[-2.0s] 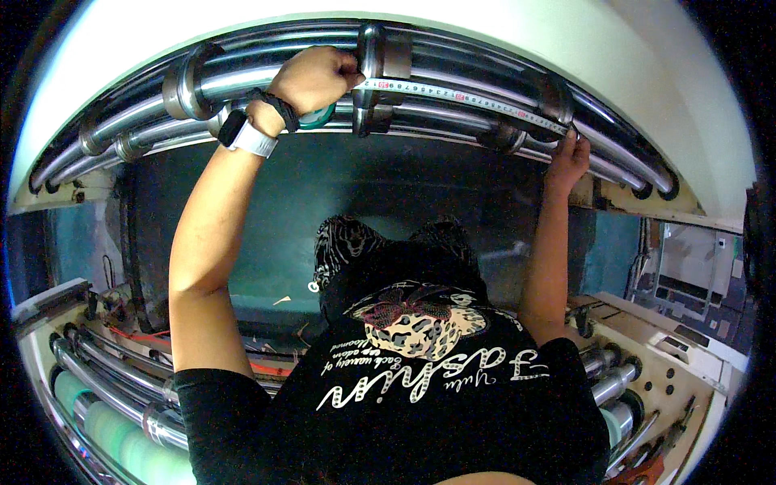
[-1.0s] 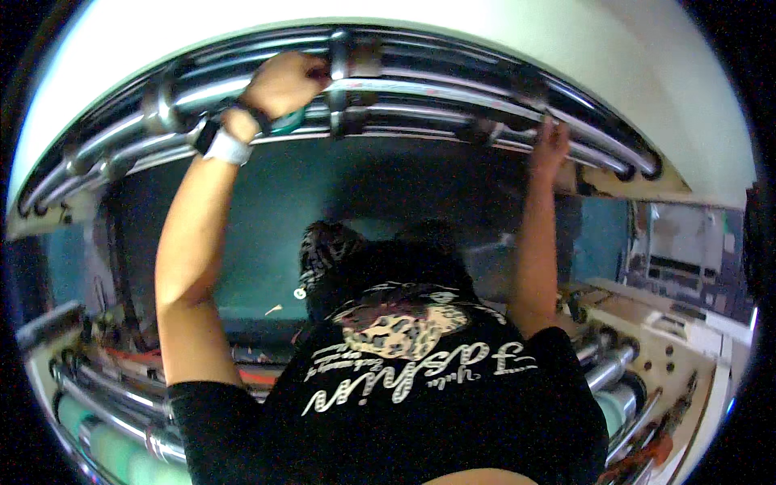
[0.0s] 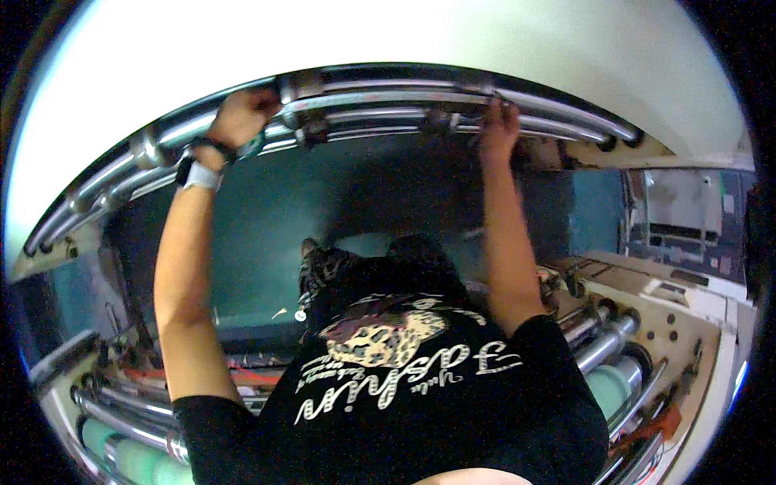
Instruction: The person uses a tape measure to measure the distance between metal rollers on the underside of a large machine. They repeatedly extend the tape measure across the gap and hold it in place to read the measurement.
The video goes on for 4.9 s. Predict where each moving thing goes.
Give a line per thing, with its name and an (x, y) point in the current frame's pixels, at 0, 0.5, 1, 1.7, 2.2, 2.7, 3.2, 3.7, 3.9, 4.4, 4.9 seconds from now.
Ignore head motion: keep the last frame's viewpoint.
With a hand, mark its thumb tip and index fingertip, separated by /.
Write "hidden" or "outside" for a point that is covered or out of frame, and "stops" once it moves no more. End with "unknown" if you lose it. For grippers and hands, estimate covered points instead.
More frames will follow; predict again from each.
green tape measure with white blade: (373, 97) (372, 96) (371, 96) (379, 98) (357, 182) (345, 221) (327, 224) (320, 233) (322, 227) (363, 153) (368, 131)
small metal hex key: hidden (507, 100) (508, 100) hidden hidden (479, 108) (477, 106) (480, 121) (481, 127) (483, 140) (481, 133)
left hand: (281, 107)/(277, 104) (286, 103)/(285, 101) (287, 102)/(286, 100) (288, 104)/(288, 101) (289, 197)/(279, 198) (293, 238)/(284, 239) (277, 244)/(273, 248) (270, 258)/(262, 262) (274, 262)/(267, 269) (277, 184)/(267, 188) (296, 143)/(288, 145)
right hand: (495, 101)/(498, 104) (500, 101)/(503, 109) (501, 101)/(504, 108) (508, 105)/(510, 108) (480, 119)/(482, 113) (482, 111)/(483, 104) (475, 111)/(484, 111) (474, 109)/(453, 126) (476, 103)/(453, 122) (471, 142)/(464, 151) (466, 124)/(465, 125)

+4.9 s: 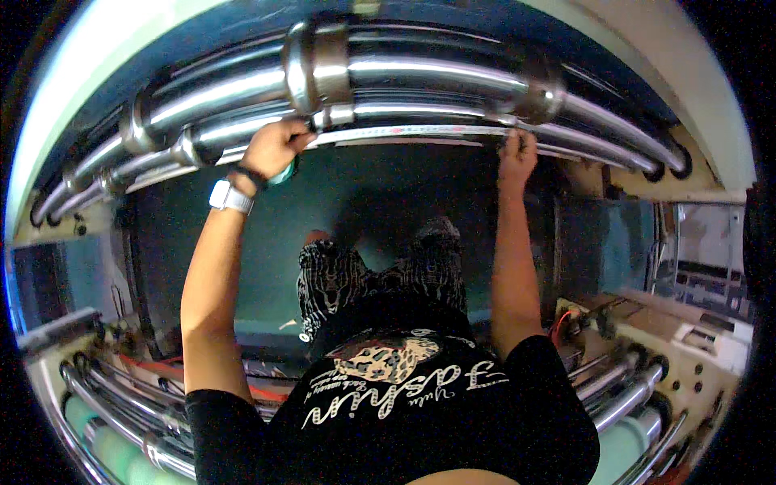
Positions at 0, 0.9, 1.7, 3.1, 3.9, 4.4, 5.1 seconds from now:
green tape measure with white blade: (398, 131) (396, 123) (396, 125) (395, 124) (393, 145) (369, 194) (347, 191)
small metal hex key: (531, 144) (527, 128) (530, 132) (529, 130) (528, 135) (491, 150) (485, 152)
left hand: (310, 138)/(301, 140) (312, 127)/(310, 127) (314, 127)/(314, 123) (313, 127)/(315, 122) (290, 150)/(295, 142) (291, 205)/(287, 205) (270, 212)/(266, 212)
right hand: (513, 132)/(511, 134) (517, 130)/(514, 139) (518, 134)/(515, 134) (518, 133)/(515, 132) (521, 149)/(517, 142) (502, 158)/(508, 156) (482, 158)/(472, 161)

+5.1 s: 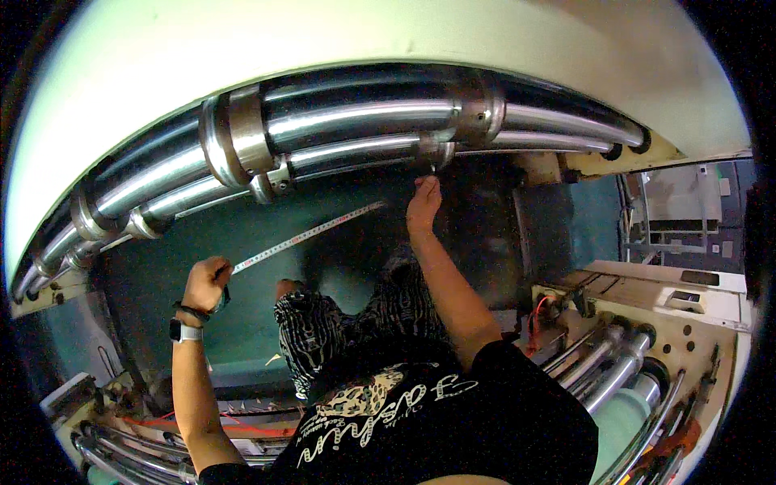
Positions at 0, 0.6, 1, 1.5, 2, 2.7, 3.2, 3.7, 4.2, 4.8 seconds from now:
green tape measure with white blade: (301, 236) (343, 177) (342, 169) (341, 167) (338, 165) (322, 130) (324, 128) (319, 161) (325, 236) (317, 228)
small metal hex key: (433, 171) (475, 154) (477, 153) (480, 152) (488, 138) (502, 113) (508, 111) (488, 118) (467, 125) (464, 144)
left hand: (231, 270)/(227, 270) (244, 206)/(239, 204) (249, 190)/(249, 186) (251, 189)/(253, 183) (248, 185)/(249, 182) (207, 158)/(210, 151) (212, 155)/(213, 150) (202, 188)/(205, 182) (226, 266)/(222, 264) (219, 257)/(216, 255)
right hand: (431, 178)/(421, 182) (461, 168)/(453, 170) (462, 157)/(466, 156) (466, 152)/(469, 157) (458, 152)/(464, 150) (482, 118)/(486, 120) (489, 118)/(492, 116) (503, 137)/(491, 138) (467, 135)/(457, 136) (473, 145)/(456, 161)

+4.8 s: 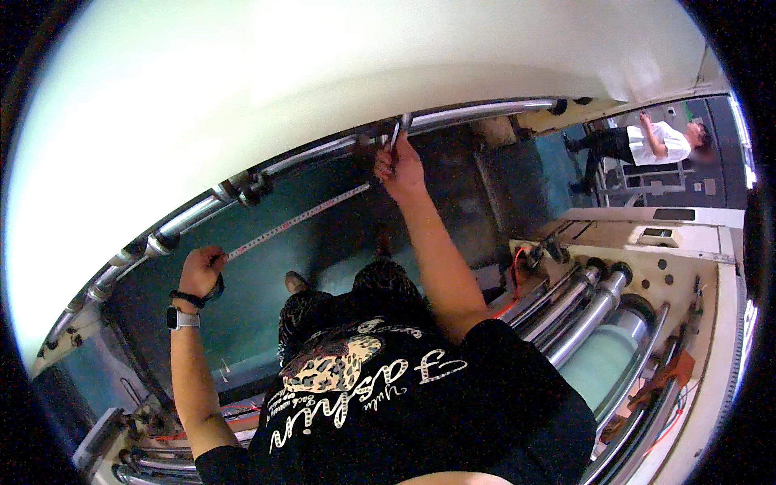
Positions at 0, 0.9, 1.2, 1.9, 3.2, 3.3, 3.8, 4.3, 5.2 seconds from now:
green tape measure with white blade: (293, 221) (310, 155) (303, 142) (294, 142) (293, 141) (292, 141) (292, 141) (292, 141) (303, 233)
small metal hex key: (394, 135) (444, 109) (443, 106) (440, 98) (444, 98) (444, 98) (442, 99) (443, 98) (412, 121)
left hand: (223, 258)/(220, 257) (211, 207)/(211, 206) (206, 186)/(200, 172) (211, 175)/(212, 169) (212, 177)/(211, 173) (212, 176)/(211, 172) (211, 176)/(212, 172) (209, 178)/(211, 173) (235, 271)/(233, 269)
right hand: (402, 134)/(390, 149) (429, 113)/(428, 115) (414, 112)/(419, 107) (422, 106)/(420, 96) (425, 110)/(424, 98) (425, 110)/(424, 98) (423, 110)/(423, 98) (423, 110)/(422, 98) (421, 126)/(424, 120)

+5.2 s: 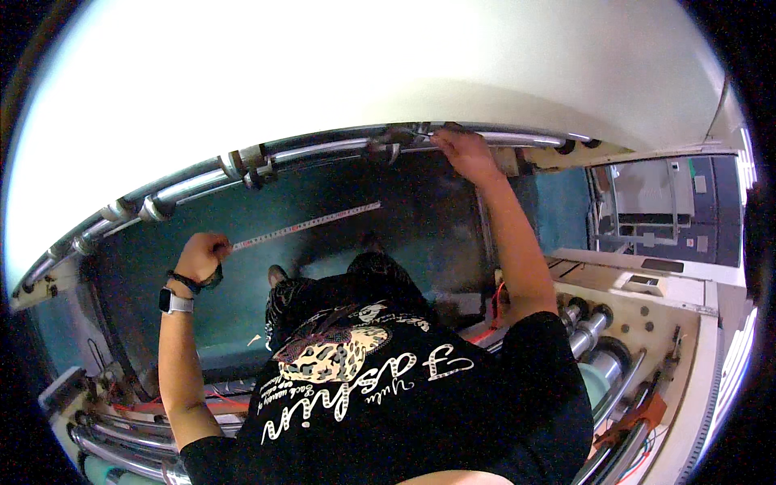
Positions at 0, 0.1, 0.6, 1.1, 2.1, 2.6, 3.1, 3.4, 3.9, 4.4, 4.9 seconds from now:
green tape measure with white blade: (301, 226) (299, 226) (318, 164) (313, 147) (311, 141) (311, 140) (312, 138) (312, 139) (305, 208) (323, 173) (314, 149)
small metal hex key: (427, 135) (427, 136) (439, 126) (444, 128) (456, 130) (457, 130) (459, 128) (448, 131) (429, 136) hidden hidden
left hand: (227, 250)/(225, 248) (226, 253)/(224, 251) (220, 205)/(217, 205) (217, 174)/(215, 169) (224, 158)/(225, 154) (225, 157)/(226, 153) (225, 156)/(225, 152) (222, 156)/(224, 151) (225, 228)/(223, 225) (223, 211)/(220, 211) (217, 171)/(215, 159)

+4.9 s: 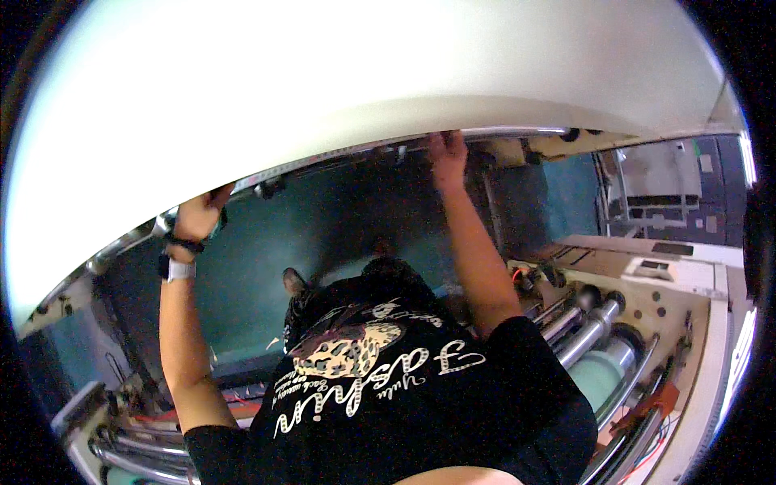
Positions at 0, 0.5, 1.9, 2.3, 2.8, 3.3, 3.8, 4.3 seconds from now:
left hand: (230, 184)/(227, 172) (236, 173)/(232, 161) (229, 170)/(224, 153) (227, 174)/(218, 157) (229, 172)/(221, 156) stops
right hand: (434, 133)/(439, 124) (442, 129)/(447, 118) (439, 142)/(437, 146) (429, 138)/(414, 143) (429, 137)/(413, 144) (429, 136)/(411, 142) (429, 135)/(413, 142) (436, 125)/(439, 130)

